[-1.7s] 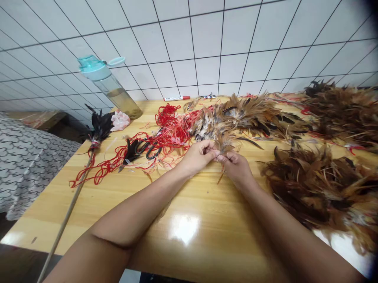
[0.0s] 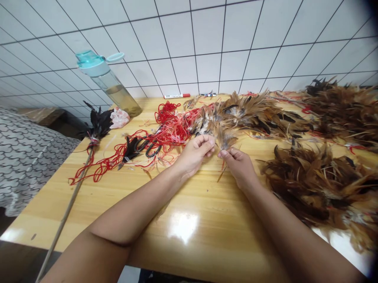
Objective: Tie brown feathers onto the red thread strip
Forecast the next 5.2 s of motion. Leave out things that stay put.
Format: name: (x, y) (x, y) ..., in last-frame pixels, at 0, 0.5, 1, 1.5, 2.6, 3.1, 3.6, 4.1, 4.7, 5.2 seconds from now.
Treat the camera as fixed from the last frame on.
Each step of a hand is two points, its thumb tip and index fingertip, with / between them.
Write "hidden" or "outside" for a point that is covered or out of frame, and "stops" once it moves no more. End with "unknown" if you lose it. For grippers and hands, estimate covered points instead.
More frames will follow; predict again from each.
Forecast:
small bunch of brown feathers: (225, 141) (228, 140) (226, 140) (226, 141) (216, 147) (234, 136) (228, 138) (221, 141) (239, 133) (251, 132)
left hand: (221, 141)/(214, 146) (224, 150)/(218, 153) (225, 149)/(219, 150) (224, 151)/(218, 150) (225, 156)/(216, 159) (212, 164)/(210, 161) (210, 153)/(213, 155) (214, 151)/(216, 155) (215, 152)/(215, 151) (220, 156)/(222, 155)
right hand: (221, 151)/(219, 157) (223, 148)/(223, 156) (221, 150)/(224, 158) (220, 153)/(226, 161) (214, 159)/(216, 166) (230, 144)/(228, 151) (225, 149)/(221, 155) (214, 154)/(221, 164) (232, 142)/(233, 149) (244, 139)/(241, 146)

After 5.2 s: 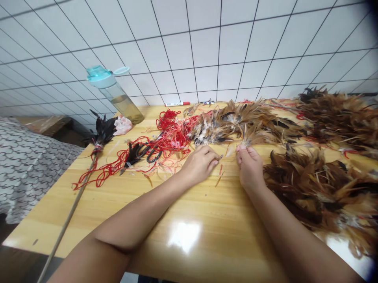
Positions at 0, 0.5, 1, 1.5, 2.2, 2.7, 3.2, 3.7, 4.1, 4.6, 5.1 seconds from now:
small bunch of brown feathers: (246, 138) (247, 137) (248, 136) (235, 140) (227, 144) (225, 144) (221, 148) (212, 143) (213, 142) stops
left hand: (217, 161)/(220, 160) (228, 151)/(224, 150) (218, 148)/(219, 149) (221, 147)/(216, 147) (224, 154)/(218, 153) (225, 155)/(219, 154) (226, 161)/(224, 156) (218, 147)/(213, 151) (218, 148)/(213, 153) (220, 150)/(215, 154) (222, 153)/(216, 158)

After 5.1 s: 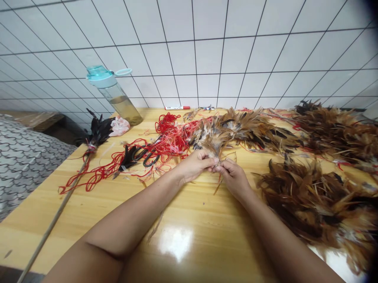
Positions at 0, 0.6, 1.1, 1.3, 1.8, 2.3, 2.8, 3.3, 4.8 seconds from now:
left hand: (222, 160)/(215, 164) (221, 162)/(214, 167) (224, 166)/(221, 161) (224, 165)/(222, 160) (226, 166)/(222, 167) (219, 156)/(218, 157) (223, 161)/(219, 163) (224, 163)/(218, 160) (225, 163)/(219, 166)
right hand: (216, 166)/(214, 172) (216, 167)/(218, 174) (218, 166)/(222, 170) (218, 165)/(223, 170) (217, 167)/(219, 174) (219, 166)/(218, 166) (216, 166)/(217, 170) (219, 164)/(219, 167) (218, 164)/(215, 172)

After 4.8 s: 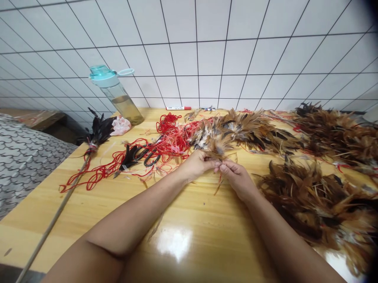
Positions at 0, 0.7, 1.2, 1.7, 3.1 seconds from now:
small bunch of brown feathers: (219, 150) (219, 153) (228, 150) (224, 149) (242, 146)
left hand: (226, 164)/(219, 167) (226, 167)/(224, 160) (227, 163)/(223, 160) (221, 157)/(218, 157) (222, 116)/(217, 113)
right hand: (219, 165)/(216, 172) (218, 166)/(218, 172) (225, 160)/(226, 169) (226, 160)/(226, 170) (240, 160)/(240, 165)

